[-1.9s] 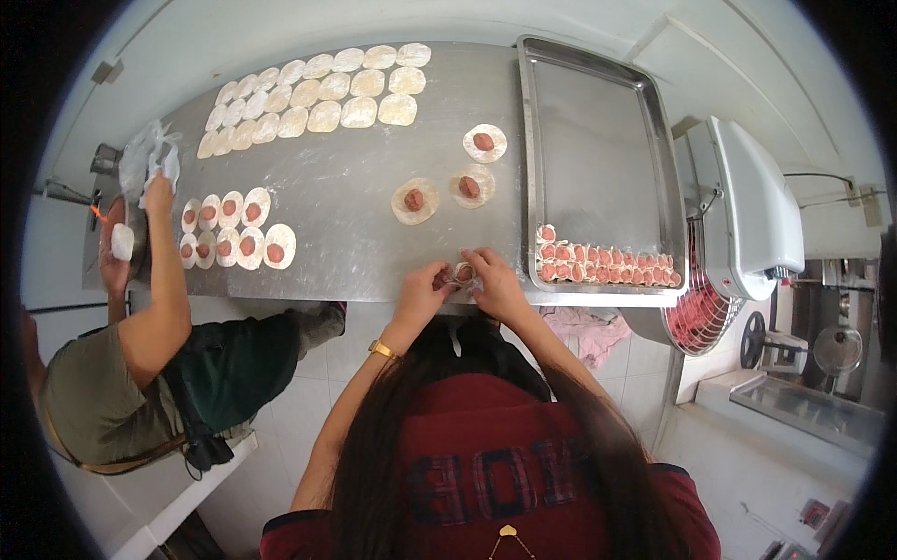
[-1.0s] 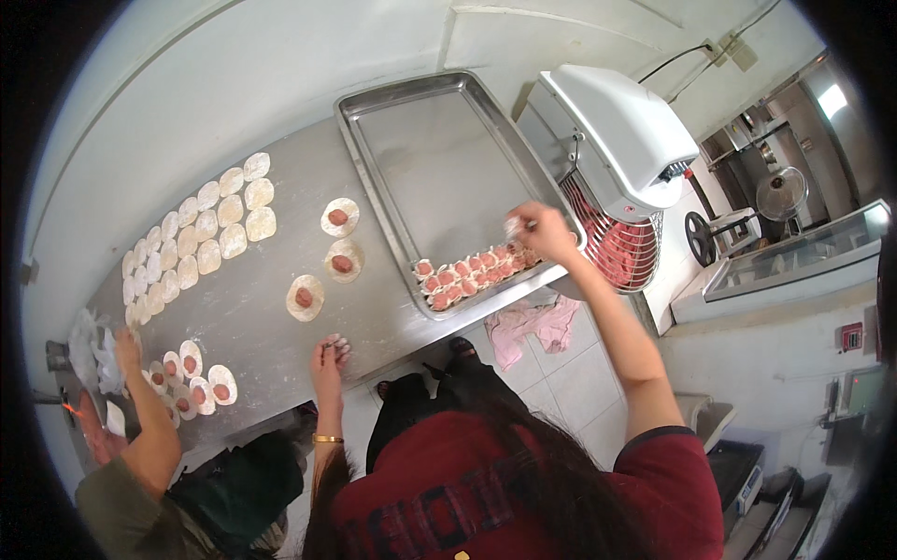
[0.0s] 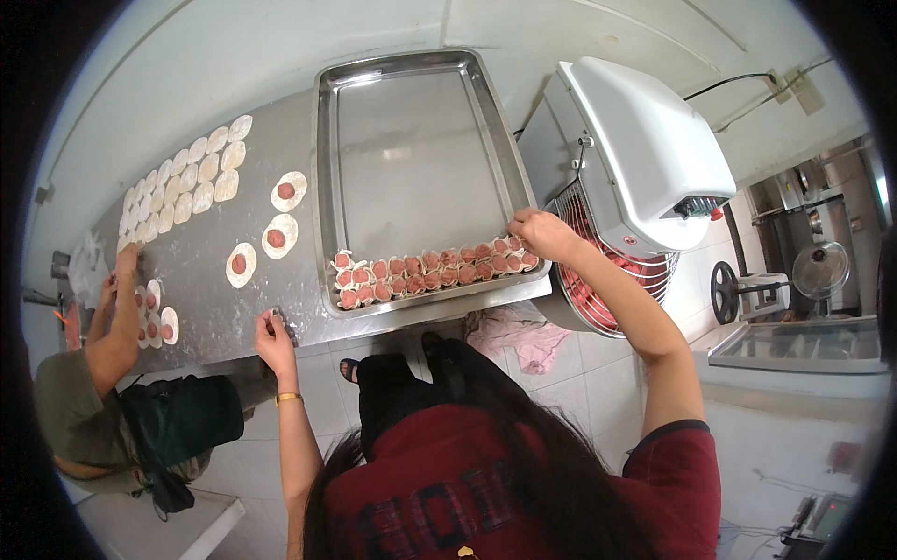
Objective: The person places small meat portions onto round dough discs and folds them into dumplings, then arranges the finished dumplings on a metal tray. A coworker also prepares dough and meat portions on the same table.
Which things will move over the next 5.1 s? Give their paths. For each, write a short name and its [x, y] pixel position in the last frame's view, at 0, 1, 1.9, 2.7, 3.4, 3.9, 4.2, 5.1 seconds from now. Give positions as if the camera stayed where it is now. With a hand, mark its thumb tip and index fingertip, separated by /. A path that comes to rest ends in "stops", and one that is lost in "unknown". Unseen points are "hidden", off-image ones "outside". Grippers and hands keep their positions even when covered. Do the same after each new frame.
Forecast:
left hand: [274, 316]/[272, 313] [272, 314]/[271, 314] [271, 315]/[272, 310] [241, 284]/[230, 286] [244, 291]/[236, 288] stops
right hand: [525, 240]/[517, 234] [530, 242]/[526, 239] [525, 246]/[517, 241] [607, 249]/[595, 228] [344, 328]/[320, 314] [419, 279]/[407, 257] [395, 269]/[384, 253] [377, 251]/[359, 241]

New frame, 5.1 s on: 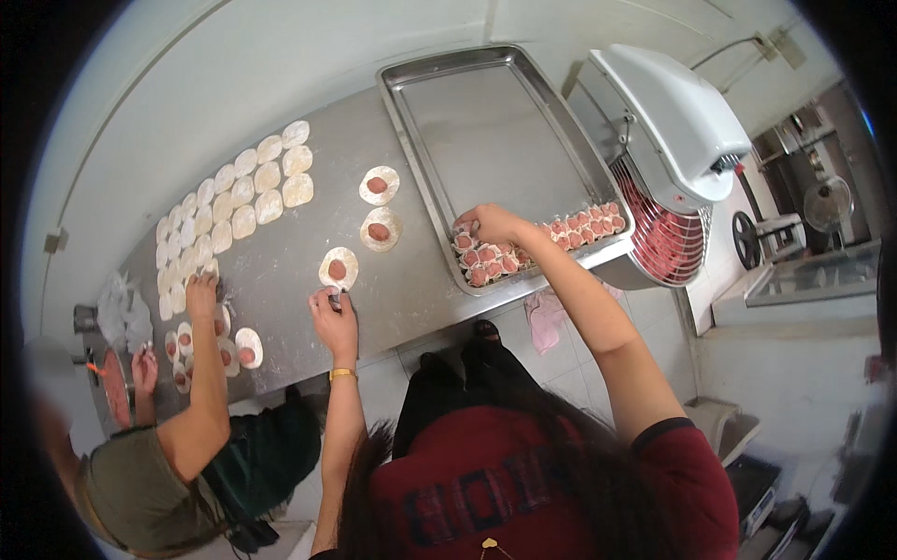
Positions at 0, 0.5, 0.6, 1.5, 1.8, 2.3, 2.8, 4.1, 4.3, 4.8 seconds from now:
open-topped meat dumpling: [462, 239] [461, 242] [460, 242] [454, 222] stops
left hand: [342, 296]/[332, 292] [359, 339]/[347, 334] [363, 345]/[352, 340] [368, 349]/[357, 342] [367, 348]/[356, 341] [368, 348]/[359, 343] [368, 347]/[359, 342] [357, 347]/[346, 342] stops
right hand: [478, 234]/[456, 227] [468, 233]/[447, 234] [467, 238]/[447, 239] [488, 241]/[467, 241] [488, 254]/[463, 260] [497, 248]/[477, 253] [506, 239]/[489, 243] [550, 219]/[531, 220] [565, 193]/[547, 189] [528, 203]/[506, 183]

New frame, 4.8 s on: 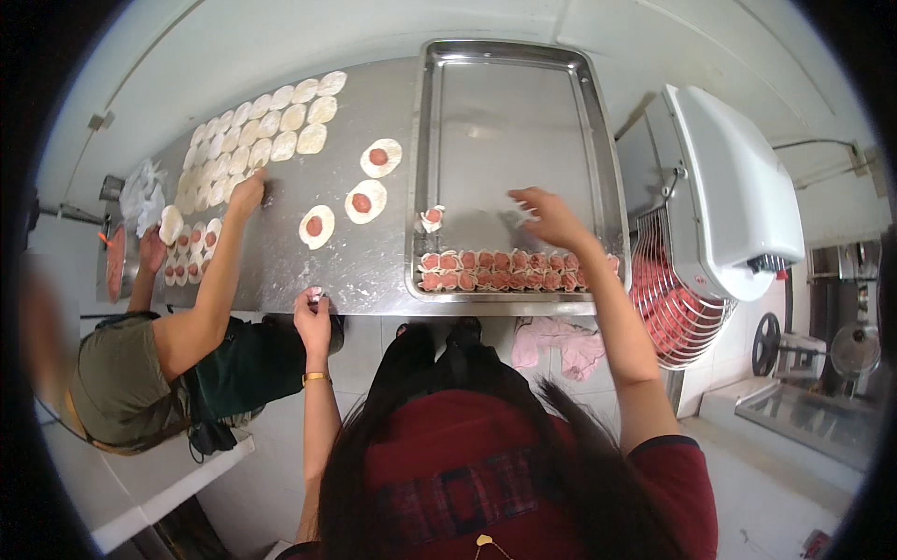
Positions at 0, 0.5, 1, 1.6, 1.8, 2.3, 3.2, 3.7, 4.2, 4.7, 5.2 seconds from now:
open-topped meat dumpling: [433, 217] [433, 233] [432, 242] stops
dough wrapper with meat filling: [315, 227] [315, 227] [315, 227] [318, 229] [316, 238] [348, 278] [336, 270] [349, 282] [354, 288] stops
left hand: [322, 300]/[315, 291] [327, 303]/[322, 295] [324, 292]/[321, 286] [316, 243]/[311, 241] [308, 245]/[309, 241] [335, 283]/[339, 270] [337, 281]/[336, 272] [355, 294]/[348, 286] [367, 300]/[360, 283] [369, 300]/[358, 289] [374, 295]/[363, 284]
right hand: [525, 223]/[510, 194] [448, 233]/[438, 227] [458, 246]/[438, 235] [462, 232]/[443, 214] [423, 233]/[410, 213] [371, 269]/[370, 264] [362, 279]/[360, 265] [372, 288]/[364, 263] [382, 283]/[370, 274] stops

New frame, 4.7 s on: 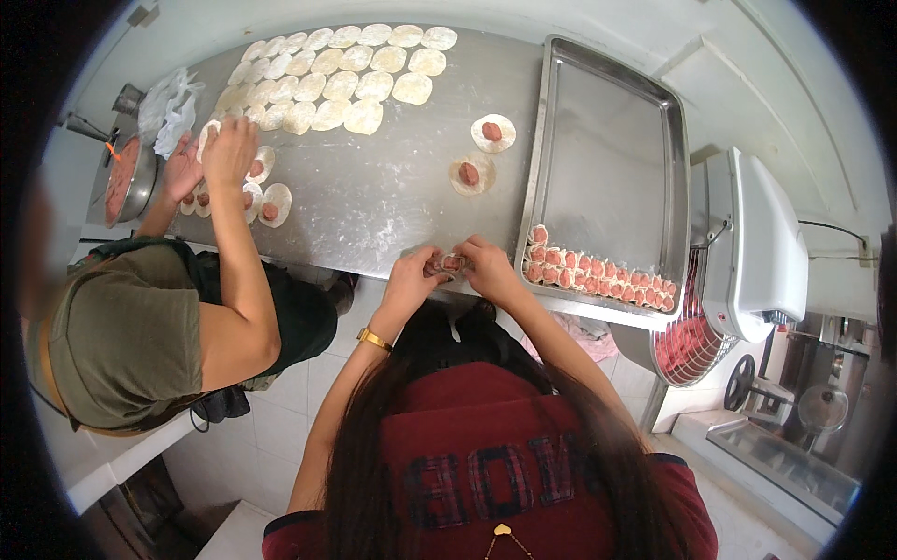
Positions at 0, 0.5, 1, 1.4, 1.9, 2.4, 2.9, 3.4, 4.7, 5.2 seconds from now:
dough wrapper with meat filling: [448, 262] [450, 259] [454, 257] [454, 255] [465, 253] [553, 234] [547, 237] [543, 239] [556, 241] [556, 241]
dough wrapper with meat filling: [471, 174] [471, 174] [471, 174] [471, 174] [471, 174] [473, 174] [453, 220] [452, 229] [446, 249] [448, 251]
left hand: [448, 274]/[437, 260] [453, 270]/[442, 256] [444, 264]/[439, 251] [442, 265]/[440, 248] [419, 232]/[416, 218] [454, 189]/[443, 183] [436, 239]/[426, 235] [432, 248]/[422, 242] [417, 254]/[424, 241] [429, 256]/[431, 249]
right hand: [468, 265]/[457, 251] [468, 264]/[453, 250] [468, 258]/[456, 243] [467, 255]/[456, 244] [476, 258]/[466, 244] [565, 240]/[549, 225] [559, 243]/[539, 233] [548, 249]/[524, 233] [460, 247]/[457, 240] [460, 252]/[461, 239]

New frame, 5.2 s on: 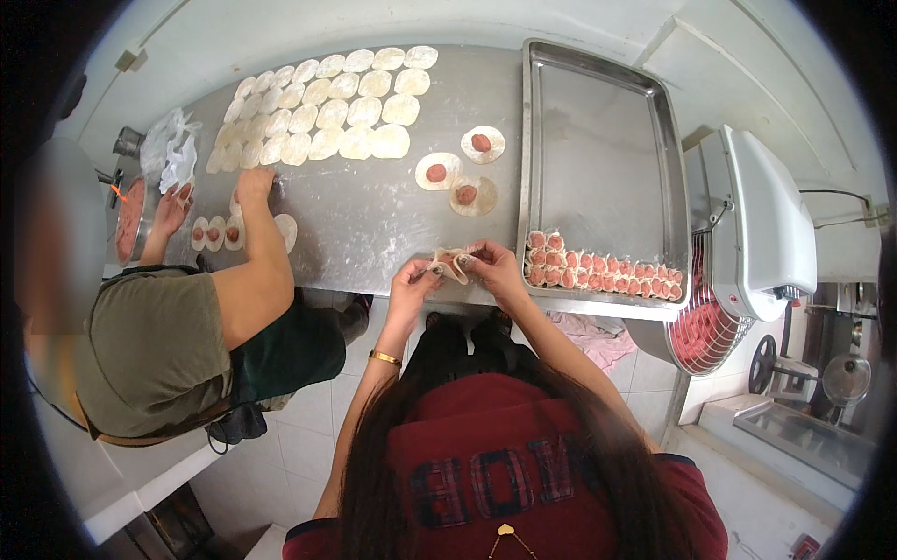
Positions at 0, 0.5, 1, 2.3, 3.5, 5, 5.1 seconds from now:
dough wrapper with meat filling: [450, 263] [449, 264] [453, 273] [457, 273] [461, 265] [568, 246] [568, 246]
dough wrapper with meat filling: [287, 232] [287, 232] [287, 232] [287, 232] [287, 232] [428, 248] [428, 247]
left hand: [434, 270]/[435, 263] [438, 279]/[435, 266] [451, 284]/[444, 271] [459, 282]/[452, 271] [460, 276]/[456, 260] [420, 265]/[411, 262] [420, 265]/[412, 262]
right hand: [463, 264]/[463, 251] [466, 267]/[465, 252] [468, 271]/[458, 259] [478, 276]/[466, 262] [477, 268]/[467, 258] [572, 253]/[559, 243] [570, 253]/[559, 244]

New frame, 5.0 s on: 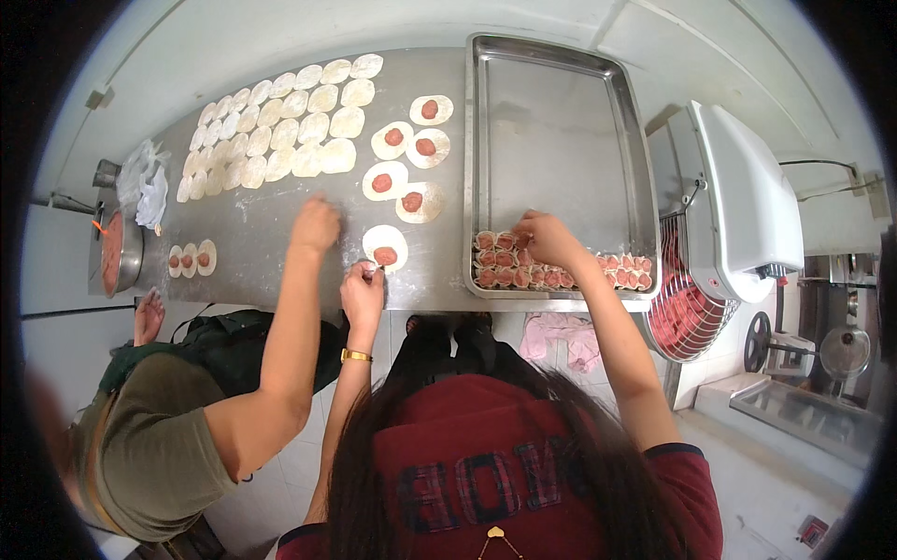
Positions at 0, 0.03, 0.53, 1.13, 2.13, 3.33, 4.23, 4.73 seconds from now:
dough wrapper with meat filling: [385, 252] [386, 252] [387, 248] [388, 248] [386, 252] [388, 262] [402, 274] [410, 275]
left hand: [378, 270]/[370, 267] [378, 270]/[370, 268] [379, 268]/[372, 264] [376, 271]/[373, 268] [370, 256]/[375, 249] [386, 274]/[385, 267] [414, 281]/[404, 273] [422, 281]/[411, 270]
right hand: [530, 245]/[516, 236] [528, 245]/[516, 237] [531, 233]/[511, 221] [535, 232]/[522, 225] [515, 216]/[502, 202] [411, 264]/[411, 253] [424, 268]/[413, 259] [430, 270]/[417, 258]

